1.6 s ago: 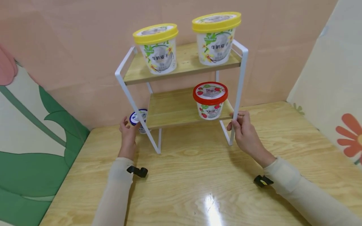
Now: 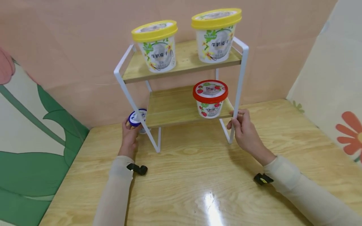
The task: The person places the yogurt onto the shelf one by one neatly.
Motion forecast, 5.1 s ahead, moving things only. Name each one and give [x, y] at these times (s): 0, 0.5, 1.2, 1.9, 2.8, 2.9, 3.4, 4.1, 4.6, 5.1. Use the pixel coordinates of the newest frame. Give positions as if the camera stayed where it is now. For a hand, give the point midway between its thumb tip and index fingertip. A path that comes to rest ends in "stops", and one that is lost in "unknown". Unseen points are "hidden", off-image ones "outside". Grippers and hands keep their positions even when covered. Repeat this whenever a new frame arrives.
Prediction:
yogurt cup with blue lid: [139, 121] [138, 126] [138, 139] [138, 150] [137, 154] [138, 154] [138, 154] [141, 156] [142, 156] [146, 157]
left hand: [142, 120] [141, 126] [139, 140] [138, 152] [139, 151] [138, 150] [138, 150] [142, 153] [143, 154] [147, 156]

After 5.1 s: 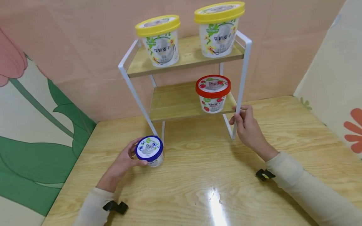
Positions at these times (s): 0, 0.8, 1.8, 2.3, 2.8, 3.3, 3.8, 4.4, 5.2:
yogurt cup with blue lid: [150, 151] [160, 151] [176, 151] stops
left hand: [151, 150] [161, 151] [177, 150] stops

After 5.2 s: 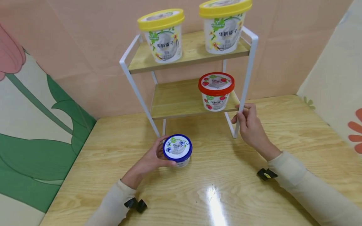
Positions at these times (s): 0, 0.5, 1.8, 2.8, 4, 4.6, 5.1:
yogurt cup with blue lid: [178, 150] [175, 147] [163, 120] [169, 106] [173, 101] [173, 97] [175, 95]
left hand: [179, 149] [176, 146] [161, 120] [170, 103] [174, 95] [174, 92] [174, 91]

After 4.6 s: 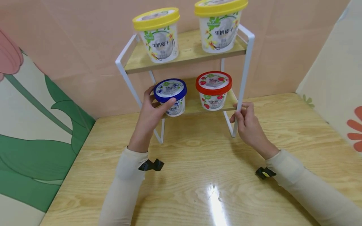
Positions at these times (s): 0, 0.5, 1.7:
left hand: [171, 92] [171, 90] [158, 125]

